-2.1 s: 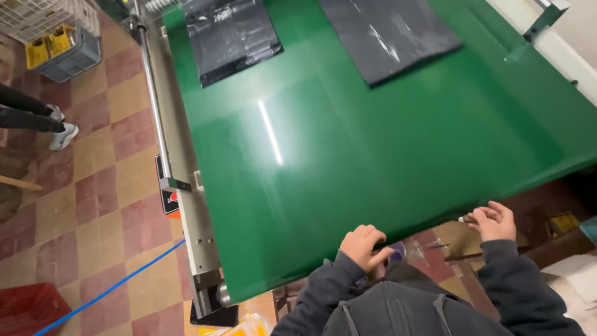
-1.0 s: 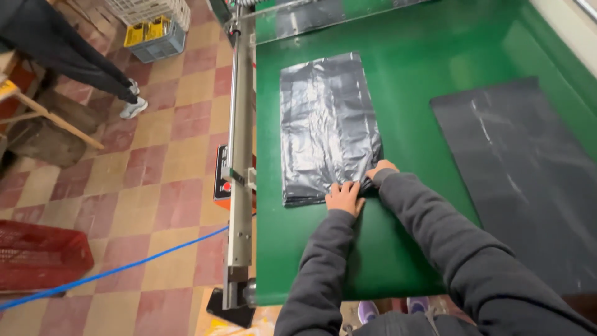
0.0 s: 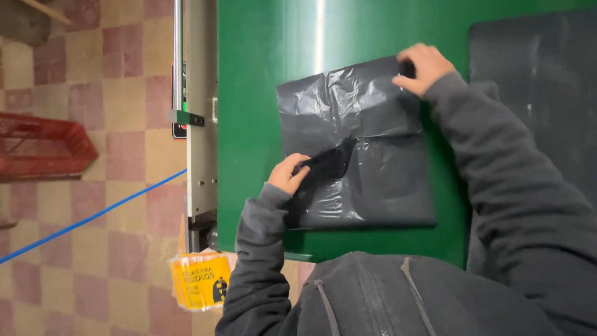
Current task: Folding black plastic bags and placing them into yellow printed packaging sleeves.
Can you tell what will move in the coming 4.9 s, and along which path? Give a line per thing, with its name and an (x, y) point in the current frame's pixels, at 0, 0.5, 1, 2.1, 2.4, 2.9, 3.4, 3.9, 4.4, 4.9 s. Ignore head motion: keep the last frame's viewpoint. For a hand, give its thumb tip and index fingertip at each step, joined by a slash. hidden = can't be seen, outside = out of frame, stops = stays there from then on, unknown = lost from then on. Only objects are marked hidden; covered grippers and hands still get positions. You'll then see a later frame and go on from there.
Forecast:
black plastic bag stack: (356, 149) (361, 140) (353, 150) (356, 230) (345, 223) (371, 222) (385, 228) (346, 213) stops
black plastic bag stack: (541, 103) (541, 103) (541, 103) (541, 103) (541, 103) (541, 103) (541, 103) (527, 176) (499, 146) (495, 160)
left hand: (308, 167)/(306, 159) (309, 166)/(308, 159) (306, 173)/(301, 171) (361, 218)/(354, 187) (329, 255)/(309, 209) (354, 221)/(358, 221) (372, 215)/(354, 194) (486, 267)/(508, 263) (429, 164)/(421, 158) (436, 154)/(424, 155)
right hand: (394, 81)/(400, 59) (382, 85)/(385, 70) (377, 82)/(379, 70) (328, 196)/(336, 174) (384, 197)/(404, 167) (378, 265)/(365, 253) (478, 273)/(467, 265) (561, 274)/(584, 264) (560, 114)/(589, 86) (532, 96)/(537, 76)

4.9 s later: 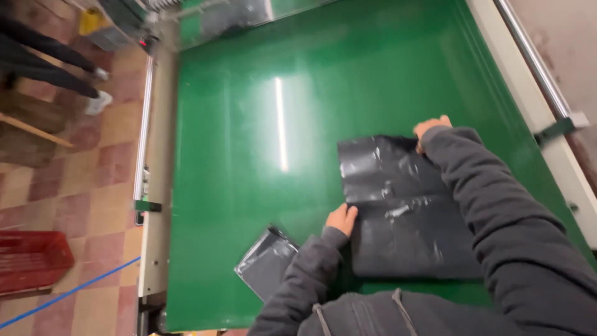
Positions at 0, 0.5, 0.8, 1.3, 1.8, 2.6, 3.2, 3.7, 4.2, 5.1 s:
black plastic bag stack: (406, 207) (421, 228) (419, 219) (435, 212) (419, 208) (451, 235) (439, 207) (456, 203) (475, 199) (428, 246)
yellow printed packaging sleeve: outside outside outside outside outside outside outside outside outside (362, 163)
left hand: (355, 206)/(350, 208) (360, 210)/(357, 214) (350, 204)/(349, 206) (370, 202)/(367, 196) (379, 263)/(373, 223) (418, 221)/(402, 205) (287, 308)/(279, 293) (199, 332)/(194, 334) outside/(177, 333) (385, 194)/(382, 190)
right hand: (420, 153)/(420, 139) (472, 269)/(463, 256) (458, 273)/(446, 251) (421, 247)/(423, 220) (423, 231)/(441, 205) (464, 275)/(477, 267) (403, 224)/(416, 226) unknown

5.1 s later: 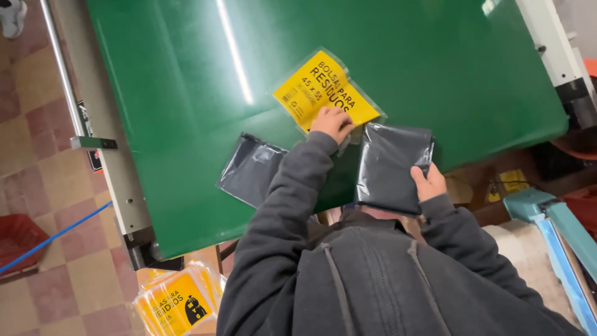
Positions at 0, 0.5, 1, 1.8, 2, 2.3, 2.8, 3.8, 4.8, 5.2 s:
black plastic bag stack: (252, 171) (252, 171) (252, 171) (252, 171) (258, 184) (268, 179) (297, 155) (318, 187) (286, 208) (274, 213)
black plastic bag stack: (394, 168) (358, 183) (352, 194) hidden hidden hidden hidden hidden hidden hidden
yellow printed packaging sleeve: (325, 96) (332, 107) (334, 133) (332, 117) (314, 145) (306, 148) stops
yellow printed packaging sleeve: (175, 302) (175, 302) (175, 302) (175, 302) (175, 302) (175, 302) (175, 302) (211, 147) (237, 139) (249, 150)
left hand: (353, 126)/(349, 122) (360, 148)/(362, 141) (312, 170)/(310, 166) (224, 168)/(215, 162) (211, 181)/(192, 170) (219, 165)/(212, 164) (174, 284)/(177, 283) (216, 186)/(212, 184) (252, 176)/(251, 170) (213, 205)/(206, 203)
right hand: (413, 168)/(411, 159) (360, 163)/(366, 152) (374, 157)/(376, 164) (400, 114)/(407, 121) (330, 160)/(337, 157) (242, 189)/(243, 172) (264, 178)/(278, 158) (311, 194)/(307, 177) (267, 197)/(271, 182) (272, 181)/(275, 179)

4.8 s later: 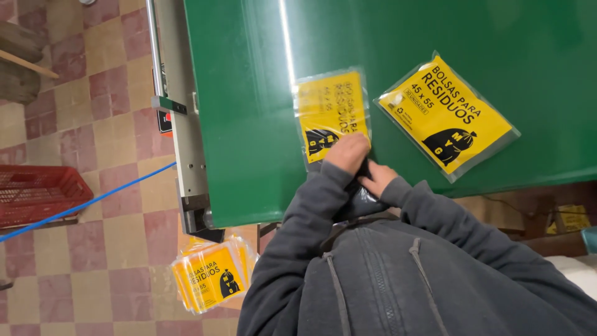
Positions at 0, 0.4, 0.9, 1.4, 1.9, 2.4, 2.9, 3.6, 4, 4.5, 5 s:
black plastic bag stack: (362, 196) (347, 201) (340, 211) (351, 200) (389, 47) hidden hidden hidden hidden hidden hidden
yellow printed packaging sleeve: (446, 117) (446, 117) (446, 117) (446, 117) (446, 117) (446, 117) hidden hidden hidden (502, 280) outside
yellow printed packaging sleeve: (332, 117) (332, 133) (331, 165) (339, 191) (385, 37) (402, 107) (399, 118) (362, 153) (386, 257) (472, 255) (502, 326)
left hand: (362, 150)/(362, 143) (303, 176)/(296, 174) (301, 210)/(300, 206) (296, 216)/(295, 207) (337, 77)/(335, 75) (421, 114)/(415, 97) (434, 134)/(417, 103) (380, 181)/(362, 133) (370, 263)/(386, 247) (485, 235)/(490, 238) (519, 280)/(511, 282)
right hand: (360, 177)/(364, 163) (366, 162)/(367, 162) (372, 201)/(374, 203) (390, 170)/(392, 176) (435, 25)/(432, 20) (463, 117)/(463, 112) (453, 126)/(456, 125) (379, 187)/(376, 179) (378, 254)/(371, 246) (521, 290)/(523, 278) outside

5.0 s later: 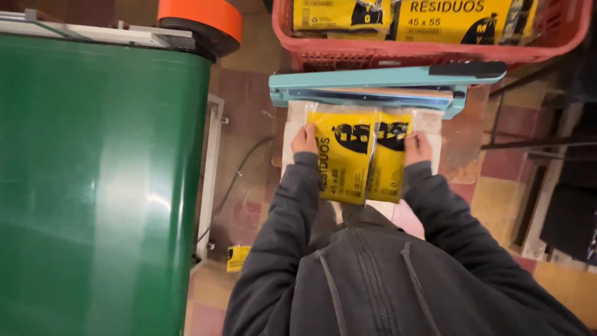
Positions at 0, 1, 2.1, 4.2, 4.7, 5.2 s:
yellow printed packaging sleeve: (390, 157) (411, 157) (389, 160) stops
yellow printed packaging sleeve: (341, 156) (345, 160) (342, 151) (255, 273) (295, 193) (300, 173)
light blue heat sealer: (382, 86) (382, 86) (382, 86) (382, 86) (335, 115) (335, 118)
left hand: (309, 124)/(311, 126) (306, 132)/(307, 139) (343, 148)/(335, 142) unknown
right hand: (407, 135)/(407, 137) (431, 133)/(451, 119) (393, 132)/(391, 118) unknown

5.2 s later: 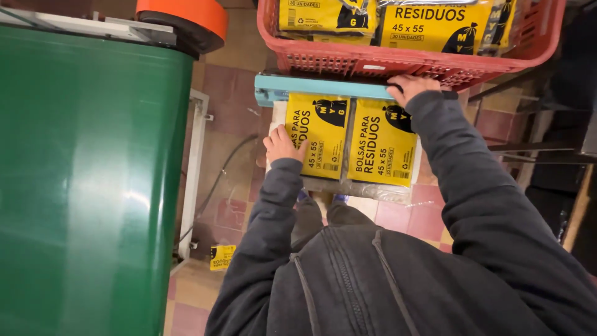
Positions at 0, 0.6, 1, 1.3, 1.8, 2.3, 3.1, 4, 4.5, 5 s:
yellow printed packaging sleeve: (383, 142) (386, 147) (388, 151) (361, 155) (350, 107) hidden hidden hidden hidden hidden
yellow printed packaging sleeve: (317, 136) (323, 144) (319, 151) (318, 160) (307, 293) hidden hidden hidden hidden hidden
light blue heat sealer: (350, 90) (369, 93) (369, 93) (369, 93) (369, 93) (369, 93) hidden hidden hidden hidden
left hand: (307, 143)/(282, 125) (307, 142)/(294, 138) (303, 152)/(292, 145) (315, 152)/(310, 148) (314, 152)/(300, 119) (72, 294)/(28, 297) outside outside outside outside
right hand: (387, 88)/(390, 79) (400, 136)/(407, 125) (404, 147)/(405, 138) (380, 161)/(383, 155) (355, 129)/(351, 104) (290, 120)/(270, 104) outside outside outside outside

